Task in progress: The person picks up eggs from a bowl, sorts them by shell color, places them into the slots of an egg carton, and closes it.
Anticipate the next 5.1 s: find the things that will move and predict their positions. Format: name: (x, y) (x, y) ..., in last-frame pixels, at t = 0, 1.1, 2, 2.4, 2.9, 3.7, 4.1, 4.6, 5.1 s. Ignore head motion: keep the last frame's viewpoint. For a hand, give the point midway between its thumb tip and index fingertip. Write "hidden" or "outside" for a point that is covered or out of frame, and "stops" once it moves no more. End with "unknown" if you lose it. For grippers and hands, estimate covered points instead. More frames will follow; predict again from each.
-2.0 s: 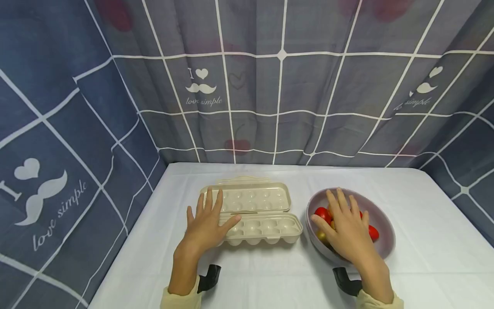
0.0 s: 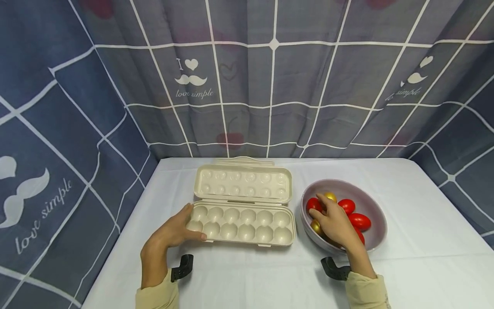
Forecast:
cream plastic egg carton: (242, 206) (241, 193) stops
red egg: (314, 206) (311, 208) (307, 191) (276, 202) (259, 208) (241, 202) (235, 201) (234, 202) (231, 202)
left hand: (198, 222) (198, 212) stops
right hand: (313, 203) (308, 208) (309, 190) (274, 202) (254, 208) (236, 203) (231, 203) (227, 203) (226, 205)

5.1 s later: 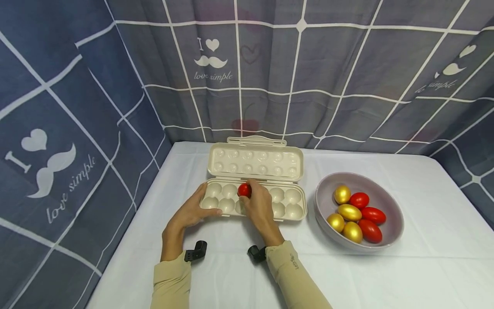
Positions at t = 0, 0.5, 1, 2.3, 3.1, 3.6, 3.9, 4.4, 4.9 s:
red egg: (370, 232) (370, 232) (370, 232) (370, 232) (370, 232) (370, 232) (370, 232) (365, 225) (357, 221)
right hand: (240, 193) (241, 192) (244, 190) (313, 183) (365, 199) (366, 204) (366, 212) (362, 218) (355, 221)

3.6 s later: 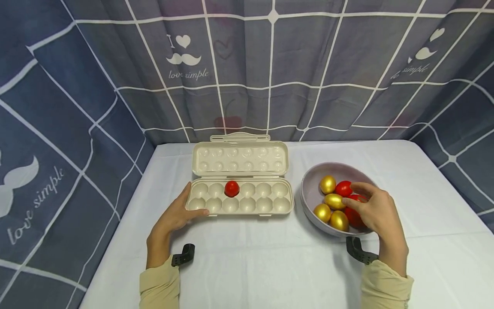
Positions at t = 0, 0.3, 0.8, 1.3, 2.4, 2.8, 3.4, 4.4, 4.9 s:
red egg: (354, 217) (354, 217) (349, 213) (341, 210) (339, 209) (339, 208) (339, 203) (322, 188) (305, 184)
right hand: (348, 193) (349, 201) (345, 208) (339, 211) (337, 211) (336, 209) (338, 202) (320, 191) (304, 186)

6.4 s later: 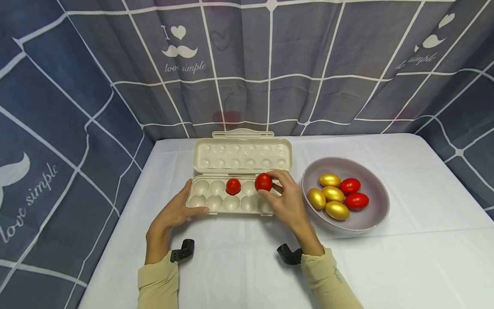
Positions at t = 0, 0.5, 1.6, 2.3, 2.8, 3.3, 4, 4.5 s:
red egg: (263, 183) (260, 186) (251, 185) stops
right hand: (260, 184) (255, 187) (247, 187) (246, 187) (247, 187) (247, 187) (259, 177) (266, 173)

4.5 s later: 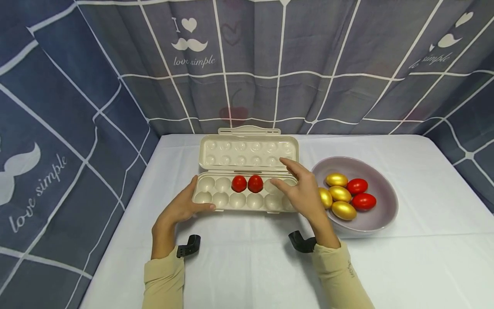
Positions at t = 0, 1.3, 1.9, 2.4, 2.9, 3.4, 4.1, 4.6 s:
right hand: (274, 171) (333, 169) (353, 176) (357, 185) (357, 193) (356, 197) (355, 206) (354, 206)

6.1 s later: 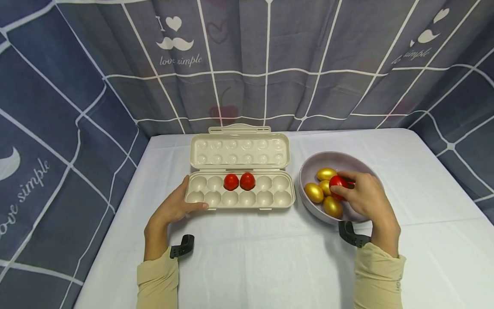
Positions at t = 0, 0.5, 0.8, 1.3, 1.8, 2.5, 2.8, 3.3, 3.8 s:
red egg: (339, 187) (330, 182) (328, 179) (320, 176) (303, 174) (283, 177) (273, 176) (265, 179) (268, 179)
right hand: (336, 182) (327, 179) (325, 176) (318, 174) (300, 173) (279, 176) (269, 175) (261, 178) (265, 178)

